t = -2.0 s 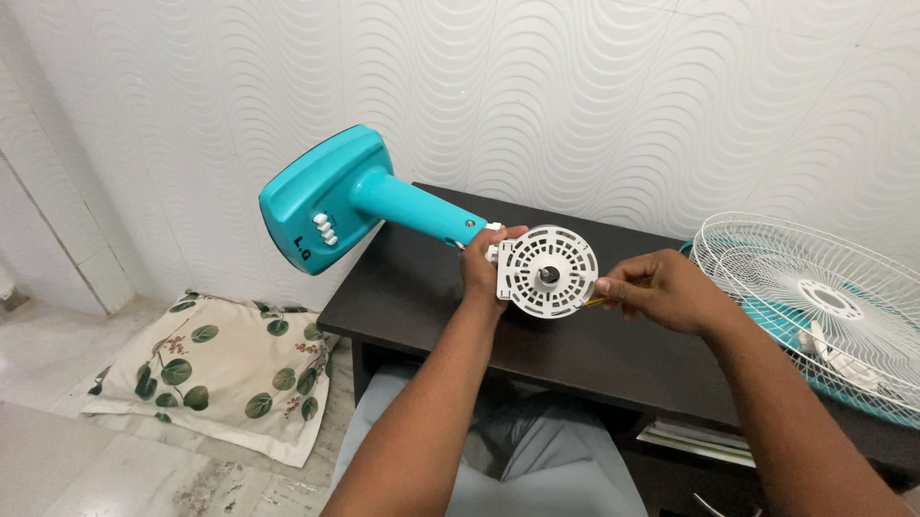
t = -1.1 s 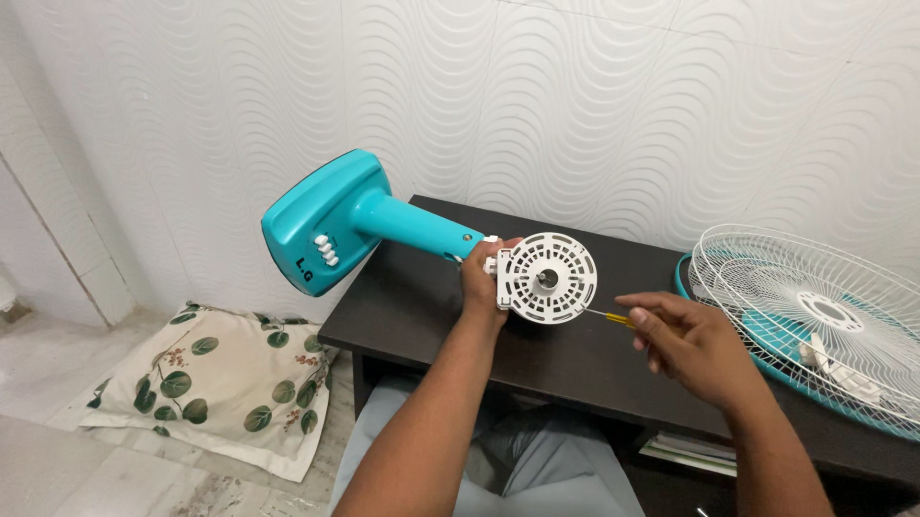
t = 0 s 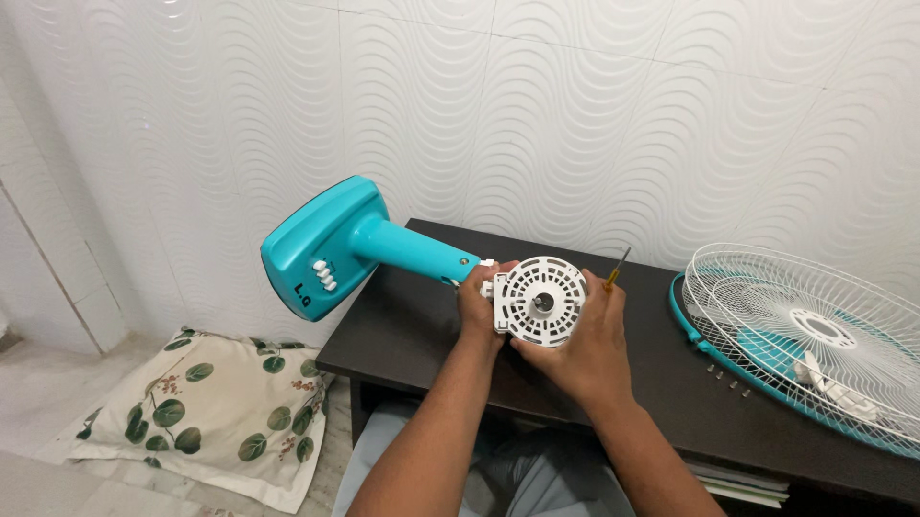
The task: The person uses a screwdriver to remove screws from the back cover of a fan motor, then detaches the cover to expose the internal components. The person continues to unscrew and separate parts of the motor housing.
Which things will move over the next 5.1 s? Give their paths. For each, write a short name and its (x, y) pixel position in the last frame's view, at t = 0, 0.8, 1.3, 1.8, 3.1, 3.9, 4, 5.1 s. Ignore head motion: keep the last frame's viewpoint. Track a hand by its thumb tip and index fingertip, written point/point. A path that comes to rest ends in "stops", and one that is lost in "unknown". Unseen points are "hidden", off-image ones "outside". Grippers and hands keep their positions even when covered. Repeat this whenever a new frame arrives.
yellow-handled screwdriver: (614, 276) (589, 273) (587, 266) (587, 275) (600, 274) hidden hidden hidden
right hand: (517, 345)/(588, 273) (522, 349)/(583, 263) (530, 346)/(570, 258) (519, 346)/(578, 264) (508, 329)/(592, 267) (569, 374)/(607, 348) (532, 445)/(551, 417) (613, 405)/(599, 393)

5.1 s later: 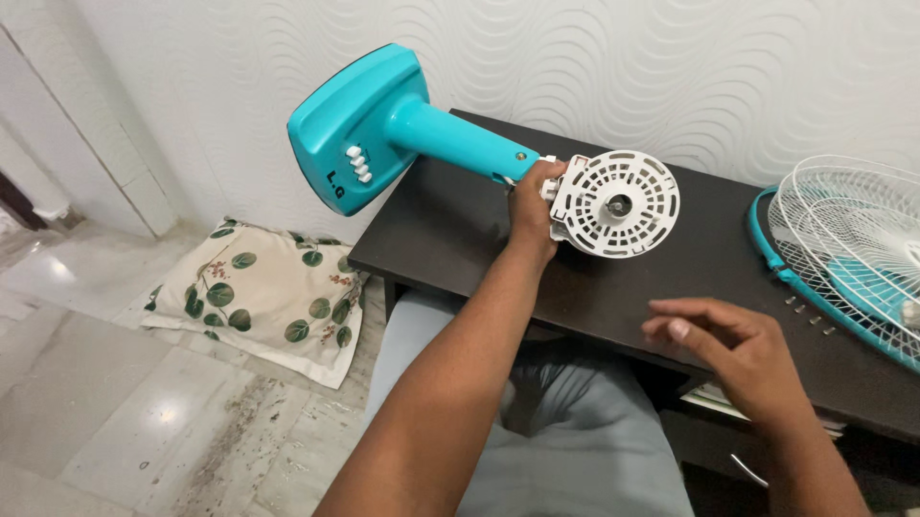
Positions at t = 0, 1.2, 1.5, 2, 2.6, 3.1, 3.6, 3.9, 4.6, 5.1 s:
teal table fan body with motor: (436, 134) (425, 138) (430, 142) (423, 138) (440, 154) (464, 135) (504, 110) (519, 108) (520, 115) (533, 113)
round white slotted motor cover: (618, 205) (615, 199) (618, 195) (632, 190) (622, 199) (652, 208) (666, 215) (662, 228) (660, 254) (703, 260)
white cylindrical motor housing: hidden hidden hidden hidden hidden (681, 133) (691, 166) (691, 172) (687, 187) (702, 181)
left hand: (557, 165)/(563, 165) (549, 156)/(573, 147) (549, 155)/(573, 146) (555, 153)/(576, 144) (561, 159)/(582, 151) (593, 158)/(598, 152) (615, 168)/(633, 159) (622, 169)/(625, 178) (601, 216)/(591, 222) (605, 219)/(591, 215)
right hand: (673, 329)/(656, 315) (649, 297)/(640, 293) (647, 295)/(641, 294) (653, 300)/(649, 297) (673, 273)/(672, 266) (646, 252)/(717, 189) (649, 230)/(682, 208) (657, 243)/(731, 210) (688, 271)/(699, 254) (749, 270)/(754, 237)

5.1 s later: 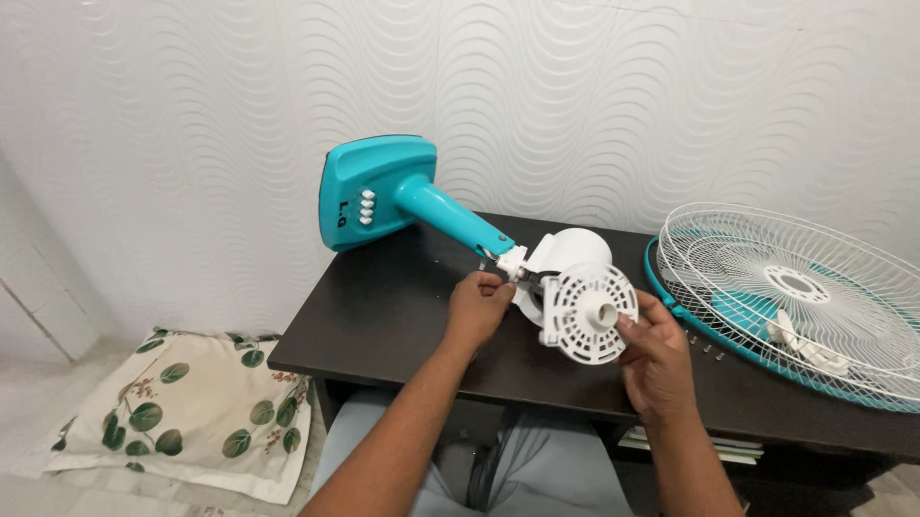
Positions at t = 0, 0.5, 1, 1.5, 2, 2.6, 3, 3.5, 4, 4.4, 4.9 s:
round white slotted motor cover: (594, 313) (796, 251) (768, 296) (746, 298) stops
white cylindrical motor housing: (574, 251) (570, 271) stops
left hand: (511, 287)/(501, 284) (513, 291)/(500, 286) (500, 292)/(494, 287) (497, 457)/(510, 471) (491, 424)/(483, 418) (458, 378)/(458, 353) (468, 378)/(466, 356) (483, 382)/(479, 361) (471, 379)/(466, 359) (527, 366)/(524, 348) (539, 337)/(549, 320)
right hand: (621, 320)/(623, 291) (824, 283)/(859, 267) (798, 290)/(826, 295) (775, 320)/(774, 316) (688, 341)/(692, 340) (674, 341)/(678, 341) (665, 347)/(670, 345) (671, 357)/(675, 357) (675, 351)/(681, 350) (662, 332)/(665, 323) (620, 375)/(601, 359)

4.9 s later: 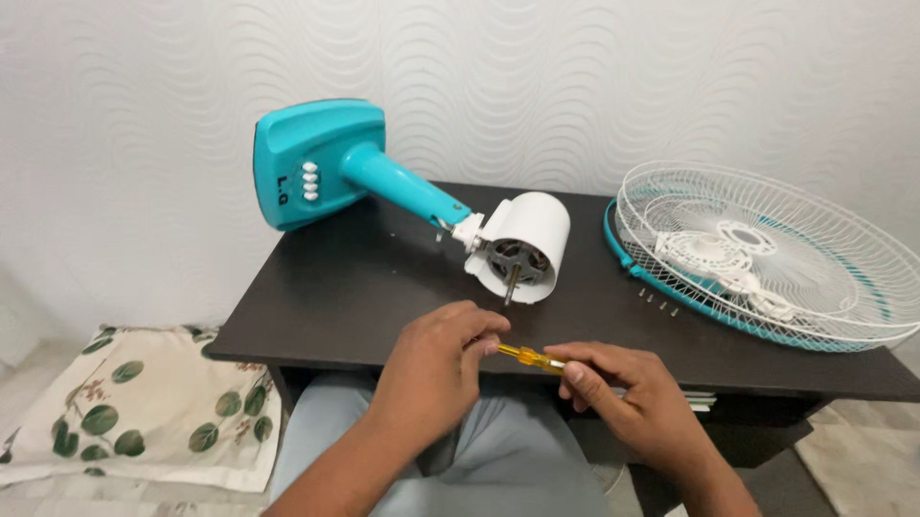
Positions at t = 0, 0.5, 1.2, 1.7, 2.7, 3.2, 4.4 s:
teal table fan body with motor: (385, 178) (385, 178) (332, 225) (320, 230) (326, 215) stops
yellow-handled screwdriver: (523, 355) (614, 321) (592, 322) (596, 330) stops
white cylindrical motor housing: (525, 238) (525, 238) (525, 238) (488, 261) (496, 262) (530, 246) (808, 241)
left hand: (492, 341)/(501, 323) (464, 263)/(427, 202) (486, 293)/(439, 270) (401, 303)/(410, 262) (429, 256)/(438, 236) (432, 262)/(439, 237) (428, 269)/(437, 238)
right hand: (573, 369)/(554, 354) (622, 340)/(637, 334) (574, 311)/(588, 305) (518, 274)/(541, 265) (533, 278)/(563, 264) (541, 266)/(591, 257) (800, 226)/(897, 252)

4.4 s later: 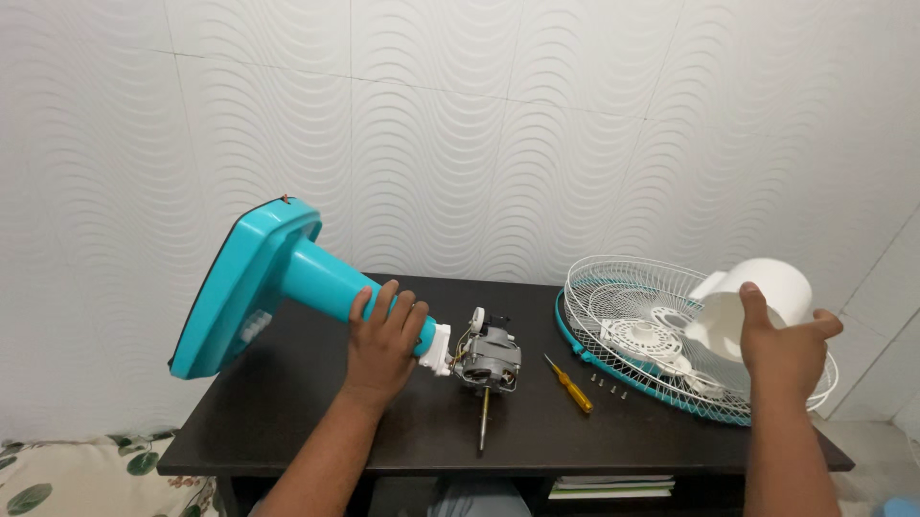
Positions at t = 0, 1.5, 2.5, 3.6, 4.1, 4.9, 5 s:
teal table fan body with motor: (331, 286) (309, 291) (343, 286) (416, 268) (421, 270) stops
white cylindrical motor housing: (752, 306) (710, 370) stops
left hand: (415, 333)/(424, 304) (390, 336)/(401, 302) (411, 338)/(389, 284) (435, 356)/(437, 327) (425, 403)/(444, 328) (417, 395)/(443, 333) (413, 396)/(446, 336)
right hand: (745, 291)/(828, 314) (528, 369)/(541, 351) (473, 420)/(491, 384) (497, 391)/(519, 352) (499, 394)/(514, 358) (521, 339)/(516, 328) (509, 342)/(511, 332)

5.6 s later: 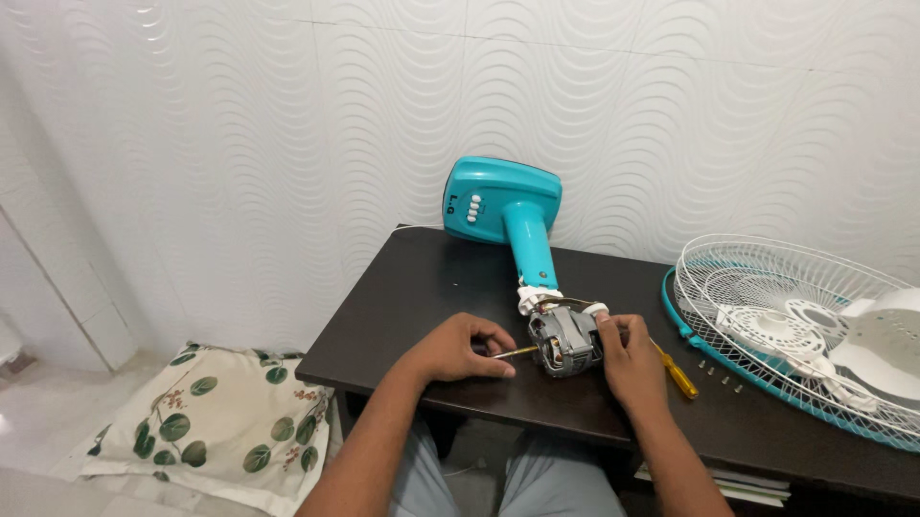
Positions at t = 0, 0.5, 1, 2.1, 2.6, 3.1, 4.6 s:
left hand: (506, 371)/(506, 353) (514, 344)/(499, 358) (522, 372)/(514, 354) (514, 357)/(524, 330) (515, 349)/(520, 328) (521, 351)/(518, 342) (518, 335)/(513, 344)

